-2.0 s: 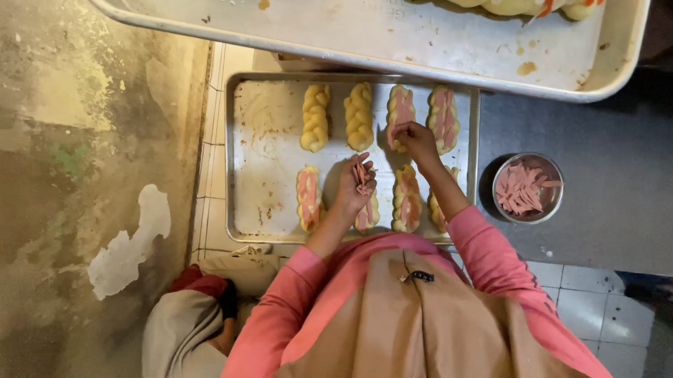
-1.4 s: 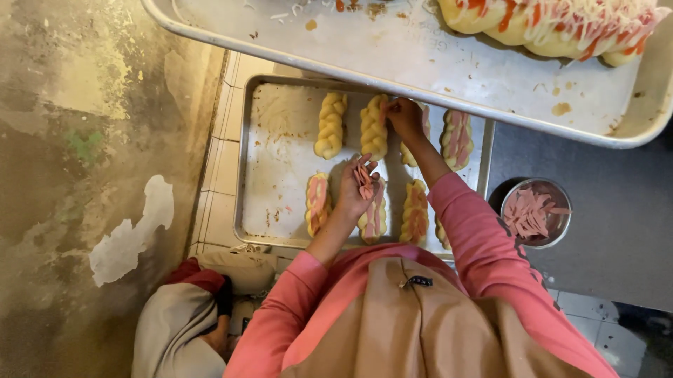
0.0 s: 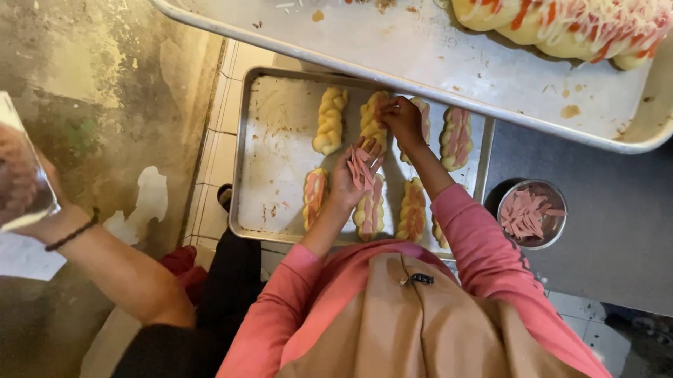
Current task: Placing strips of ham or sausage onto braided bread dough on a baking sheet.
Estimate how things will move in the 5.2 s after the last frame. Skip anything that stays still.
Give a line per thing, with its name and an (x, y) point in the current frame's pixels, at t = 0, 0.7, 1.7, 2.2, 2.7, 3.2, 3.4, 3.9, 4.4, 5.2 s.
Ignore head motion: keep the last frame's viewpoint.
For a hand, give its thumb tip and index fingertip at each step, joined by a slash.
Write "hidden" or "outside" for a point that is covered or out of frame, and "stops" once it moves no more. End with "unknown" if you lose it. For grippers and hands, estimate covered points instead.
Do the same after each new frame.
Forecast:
handful of pink ham strips: (361, 168) (362, 170) (361, 168) (355, 169) (355, 171) (357, 166) (357, 167) (342, 165) stops
left hand: (349, 146)/(361, 137) (351, 150)/(364, 139) (355, 142)/(364, 138) (342, 148)/(354, 136) (343, 150)/(355, 138) (347, 148)/(359, 136) (345, 147)/(357, 135) (329, 147)/(336, 141) stops
right hand: (381, 115)/(383, 105) (372, 119)/(371, 111) (370, 167)/(372, 161) (384, 141)/(388, 131) (384, 144)/(386, 137) (368, 181)/(369, 174) (371, 170)/(370, 167) (378, 138)/(378, 139) (376, 137)/(377, 137) (379, 131)/(380, 132)

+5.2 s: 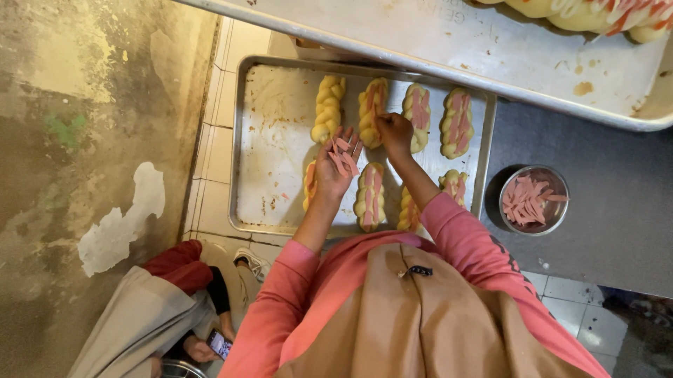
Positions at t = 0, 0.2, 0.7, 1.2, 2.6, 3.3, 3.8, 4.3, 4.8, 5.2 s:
handful of pink ham strips: (343, 158) (343, 157) (349, 155) (350, 153) (361, 158) (363, 163) (361, 163) (360, 162) (366, 164) (374, 158)
left hand: (329, 140)/(339, 130) (330, 140)/(338, 130) (335, 136)/(345, 126) (334, 135)/(347, 121) (352, 141)/(360, 137) (359, 139)/(374, 130) (357, 142)/(372, 131) (356, 142)/(371, 129) (362, 141)/(378, 132) (372, 137)/(380, 140)
right hand: (380, 120)/(381, 121) (378, 121)/(381, 123) (382, 126)/(386, 123) (364, 165)/(364, 159) (369, 152)/(373, 145) (416, 139)/(422, 136) (406, 146)/(414, 143) (407, 141)/(408, 139) (410, 140)/(416, 137) (377, 165)/(380, 145)

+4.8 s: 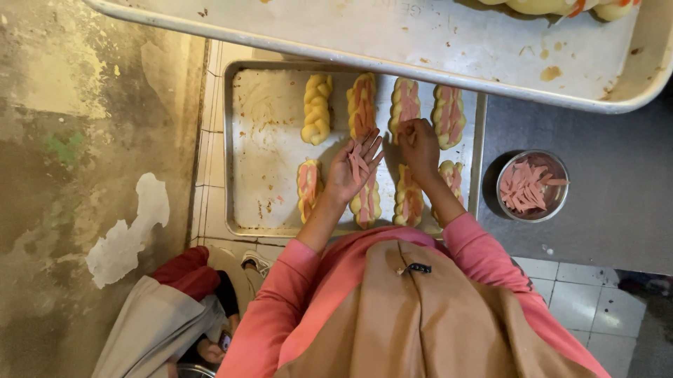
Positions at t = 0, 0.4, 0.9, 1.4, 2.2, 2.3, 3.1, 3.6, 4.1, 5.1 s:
handful of pink ham strips: (357, 162) (364, 156) (363, 165) (358, 162) (348, 151) (342, 148) (295, 137) (300, 127) hidden hidden
left hand: (352, 139)/(367, 130) (361, 135)/(369, 137) (359, 141)/(368, 134) (353, 143)/(368, 130) (343, 136)/(346, 141) (334, 131)/(334, 131) (286, 133)/(291, 122) (288, 113)/(295, 98) (295, 117)/(303, 104) (281, 111)/(296, 97)
right hand: (400, 135)/(405, 131) (367, 163)/(368, 142) (383, 151)/(379, 144) (411, 133)/(410, 129) (358, 167)/(363, 160) (358, 159)/(359, 148) (314, 89)/(319, 92) (312, 93)/(329, 98) (311, 98)/(312, 97) (311, 75)/(317, 86)

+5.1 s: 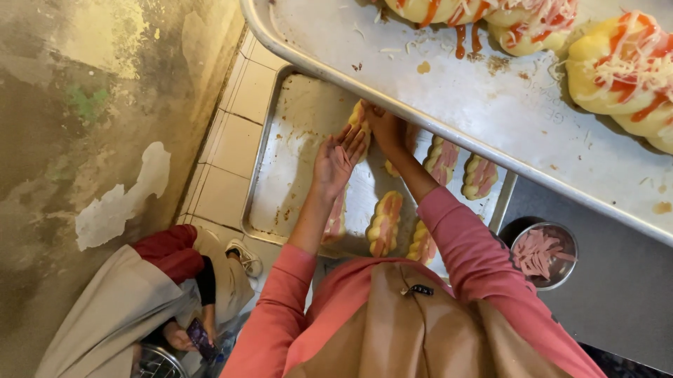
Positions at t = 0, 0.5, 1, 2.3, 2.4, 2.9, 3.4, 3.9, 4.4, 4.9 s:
left hand: (331, 134)/(349, 123) (348, 143)/(358, 134) (356, 147)/(352, 139) (354, 139)/(352, 134) (355, 140)/(352, 135) (365, 146)/(363, 137) (382, 166)/(383, 157) (361, 179)/(366, 170) (320, 182)/(324, 175) (373, 184)/(381, 179)
right hand: (367, 106)/(370, 117) (359, 150)/(363, 141) (370, 142)/(371, 139) (362, 150)/(361, 145) (361, 148)/(361, 142) (389, 170)/(392, 162) (546, 246)/(554, 244) (539, 256)/(548, 259) (570, 268)/(572, 268) (567, 262)/(570, 257)

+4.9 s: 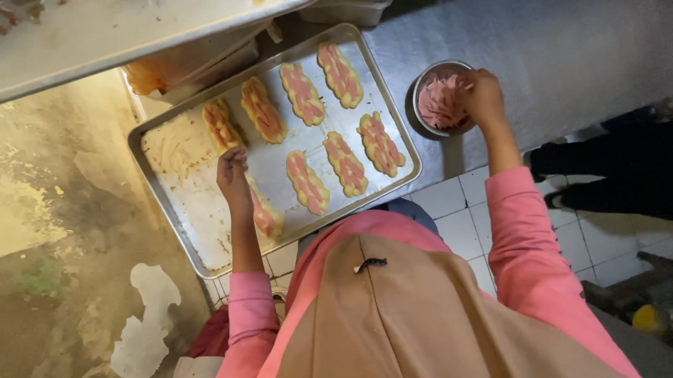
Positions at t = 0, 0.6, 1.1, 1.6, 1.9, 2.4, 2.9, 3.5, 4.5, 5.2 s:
pink ham strip: hidden hidden (410, 109) (327, 153) (217, 161) (217, 148) (220, 151) (223, 154) hidden (218, 158)
left hand: (237, 159)/(240, 150) (283, 166)/(283, 157) (353, 162)/(354, 147) (327, 160)/(323, 150) (213, 163)/(214, 156) (213, 151)/(203, 146) (216, 151)/(207, 146) (222, 159)/(215, 158) (229, 160)/(224, 151) (222, 156)/(216, 156)
right hand: (462, 87)/(462, 81) (416, 112)/(424, 100) (415, 108)/(415, 107) (356, 160)/(350, 156) (364, 151)/(356, 152) (366, 152)/(359, 152) (359, 154)/(353, 155) (347, 160)/(340, 159) (382, 139)/(378, 134) (458, 106)/(465, 97)

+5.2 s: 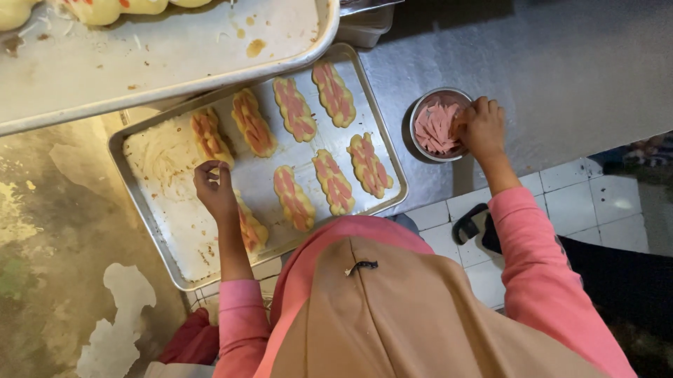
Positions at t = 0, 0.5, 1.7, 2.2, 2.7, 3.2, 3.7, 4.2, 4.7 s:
pink ham strip: (221, 166) (220, 169) (225, 169) (218, 174) (222, 172) (223, 172) (323, 153) (412, 135) (281, 162)
small bunch of pink ham strips: hidden hidden hidden hidden (448, 114) (451, 114) (465, 111) (426, 125) (319, 155)
left hand: (225, 164)/(219, 164) (219, 163)/(209, 166) (222, 164)/(213, 166) (217, 168)/(208, 170) (221, 168)/(213, 169) (222, 169)/(214, 170) (392, 153)/(390, 142) (409, 143)/(408, 134) (282, 169)/(281, 164)
right hand: (462, 122)/(468, 113) (416, 136)/(426, 111) (421, 127)/(424, 114) (424, 122)/(432, 117) (450, 118)/(447, 108) (455, 113)/(460, 112) (467, 108)/(471, 101) (425, 126)/(427, 117) (317, 153)/(316, 145)

